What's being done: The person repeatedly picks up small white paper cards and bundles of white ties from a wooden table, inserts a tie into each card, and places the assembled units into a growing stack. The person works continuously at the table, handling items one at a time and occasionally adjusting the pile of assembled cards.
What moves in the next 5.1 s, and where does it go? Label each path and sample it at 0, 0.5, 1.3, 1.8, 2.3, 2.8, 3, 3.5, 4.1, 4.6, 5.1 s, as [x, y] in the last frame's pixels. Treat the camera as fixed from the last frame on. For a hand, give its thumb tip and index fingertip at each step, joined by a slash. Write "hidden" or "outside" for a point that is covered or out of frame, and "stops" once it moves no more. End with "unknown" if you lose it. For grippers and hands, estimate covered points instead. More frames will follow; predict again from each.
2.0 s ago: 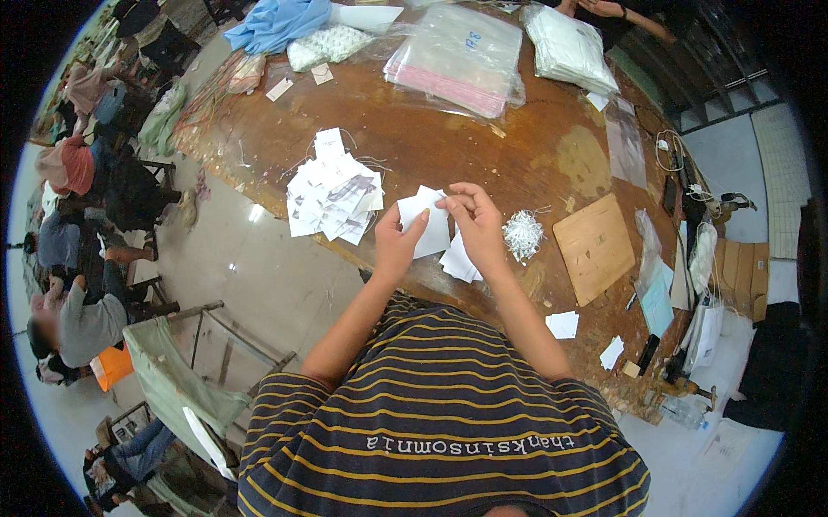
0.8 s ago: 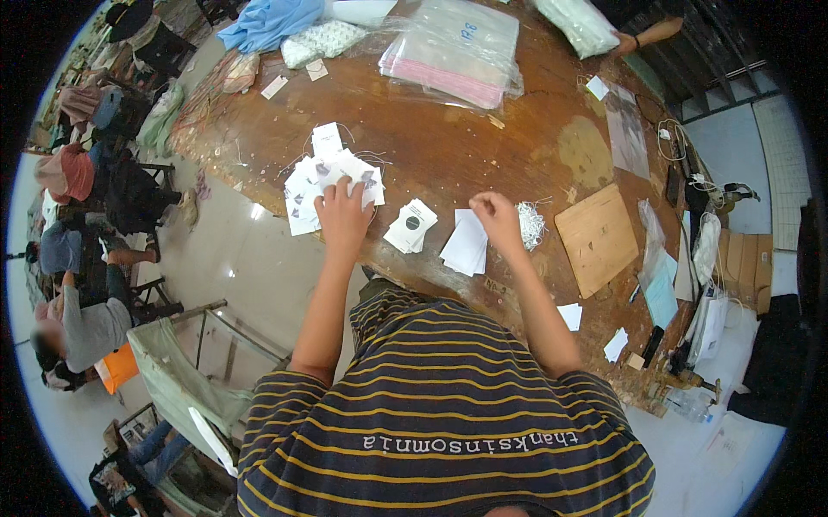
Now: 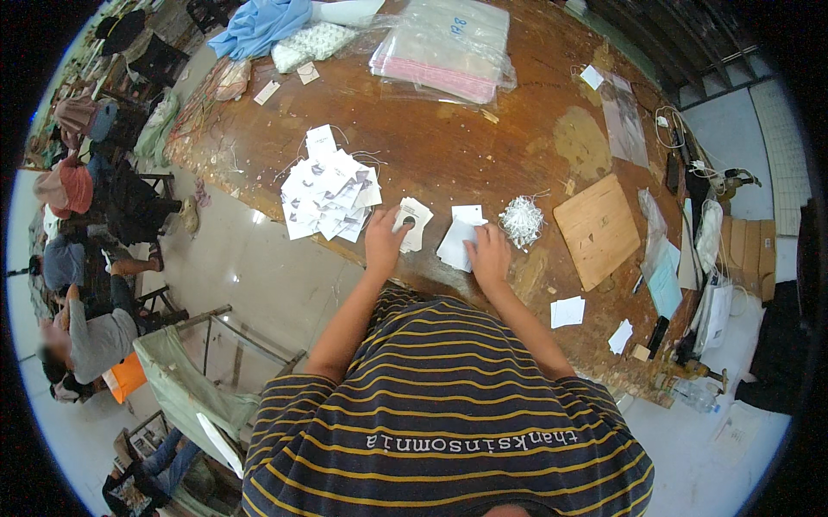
plain white card: [462, 235] [443, 236] [396, 214] [385, 222] [399, 222] [401, 224] [410, 222] [449, 225] [389, 196] [403, 197] [406, 193]
plain white card: hidden hidden [461, 207] [463, 235] [461, 243] hidden hidden hidden hidden hidden hidden
single white string tie: hidden hidden hidden hidden hidden [556, 208] [558, 210] [468, 202] [451, 192] [434, 183] [423, 182]
left hand: [408, 225]/[397, 207] [411, 221]/[411, 211] [393, 205]/[391, 202] [387, 212]/[385, 204] [401, 212]/[400, 208] [406, 213]/[404, 207] [414, 213]/[413, 207] [443, 216]/[450, 207] [384, 186]/[385, 180] [401, 192]/[401, 185] [404, 214]/[412, 194]
right hand: [467, 243]/[478, 228] [465, 224]/[468, 224] [483, 200]/[480, 202] [473, 224]/[478, 225] [502, 219]/[501, 217] [556, 207]/[558, 202] [564, 204]/[564, 201] [452, 204]/[452, 180] [519, 167]/[519, 180] [440, 174]/[439, 174] [421, 187]/[425, 192]

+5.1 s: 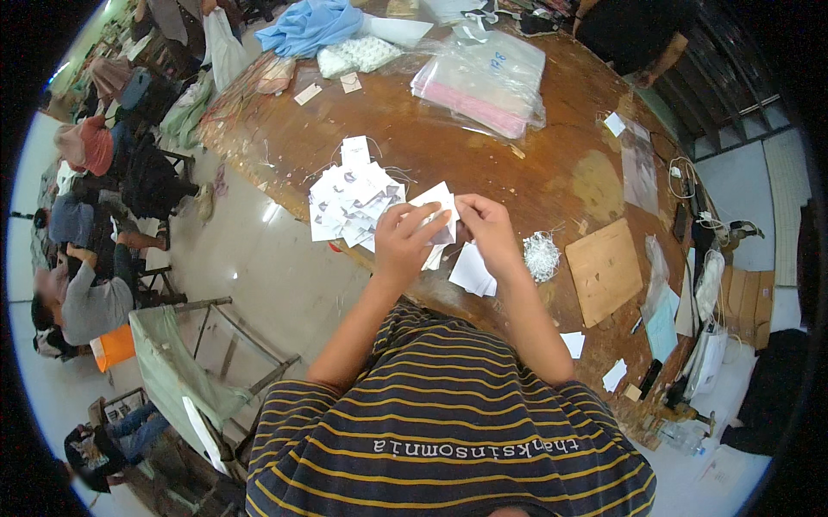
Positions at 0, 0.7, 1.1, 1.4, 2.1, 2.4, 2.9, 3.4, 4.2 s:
stack of printed tags with black logo: [433, 256] [432, 239] [436, 244] [438, 246] [451, 244] [447, 242] [445, 248] [445, 247] [479, 256]
stack of plain white cards: [472, 270] [476, 265] [465, 260] [465, 259] [487, 260] [493, 278] [478, 278] [495, 296] [558, 339]
plain white card: [435, 212] [378, 199] hidden hidden hidden hidden hidden hidden hidden
left hand: [433, 230]/[445, 213] [422, 239]/[409, 226] [438, 253]/[414, 235] [439, 255]/[416, 233] [435, 257]/[436, 236] [426, 255]/[431, 238] [423, 258]/[427, 237] [421, 259]/[427, 236] [449, 262]/[455, 238]
right hand: [453, 208]/[455, 213] [480, 270]/[500, 275] [470, 261]/[488, 267] [466, 259]/[478, 261] [483, 281]/[495, 276] [482, 281]/[494, 273] [476, 291]/[484, 282] [495, 314]/[508, 305] [555, 334]/[555, 351]

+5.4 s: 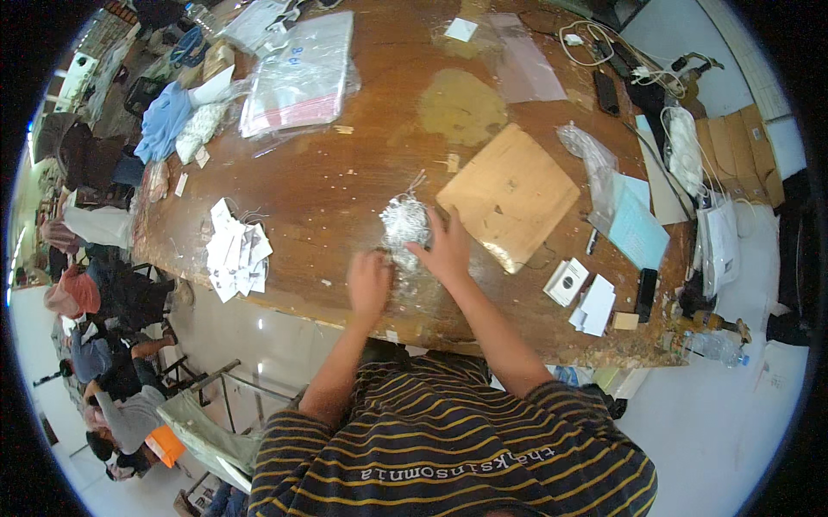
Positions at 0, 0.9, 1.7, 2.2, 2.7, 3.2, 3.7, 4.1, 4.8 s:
pile of strung white tags: [238, 253] [234, 251] [177, 222] stops
bundle of white string ties: [405, 226] [578, 236] stops
black long-sleeved shirt: hidden hidden hidden hidden hidden outside outside outside [227, 483]
left hand: [383, 268]/[381, 260] [290, 265]/[269, 244] [211, 238]/[194, 223] [252, 231]/[239, 210] [306, 269]/[294, 253] [328, 448]/[314, 447] outside outside [223, 494]/[218, 490]
right hand: [419, 238]/[436, 212] [395, 242]/[394, 214] [189, 225]/[185, 206] [365, 166]/[372, 137] [358, 221]/[356, 188] [339, 445]/[318, 449] [308, 514]/outside outside [273, 400]/[276, 393]

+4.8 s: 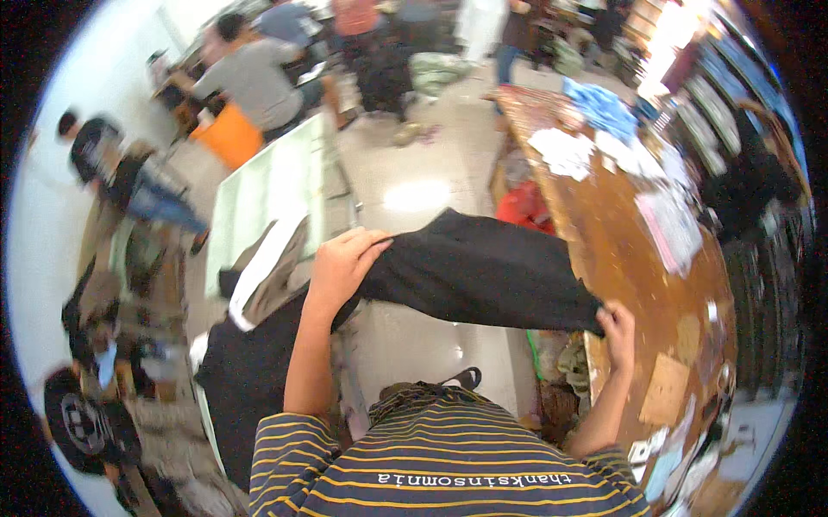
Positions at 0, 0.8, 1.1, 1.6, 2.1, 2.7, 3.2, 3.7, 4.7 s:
black long-sleeved shirt: [472, 271] [632, 265] [610, 289] [677, 286] [613, 281] [622, 297] [597, 314] [627, 288] [629, 296]
wooden folding board: [665, 389] [665, 389] [665, 389] [651, 400] [676, 368] [607, 209] [624, 210] stops
left hand: [379, 249]/[379, 239] [571, 216]/[569, 209] [609, 254]/[615, 245] [697, 244]/[701, 223] [590, 225]/[594, 212] [555, 208]/[559, 194] [510, 268]/[510, 263] [604, 208]/[615, 192] [605, 277]/[612, 277]
right hand: [593, 315]/[591, 314] [638, 284]/[652, 279] [619, 341]/[631, 348] [632, 419]/[622, 442] [697, 401]/[694, 403] [589, 297]/[603, 293] [564, 404]/[563, 392] [610, 352]/[621, 360] [631, 273]/[624, 295]

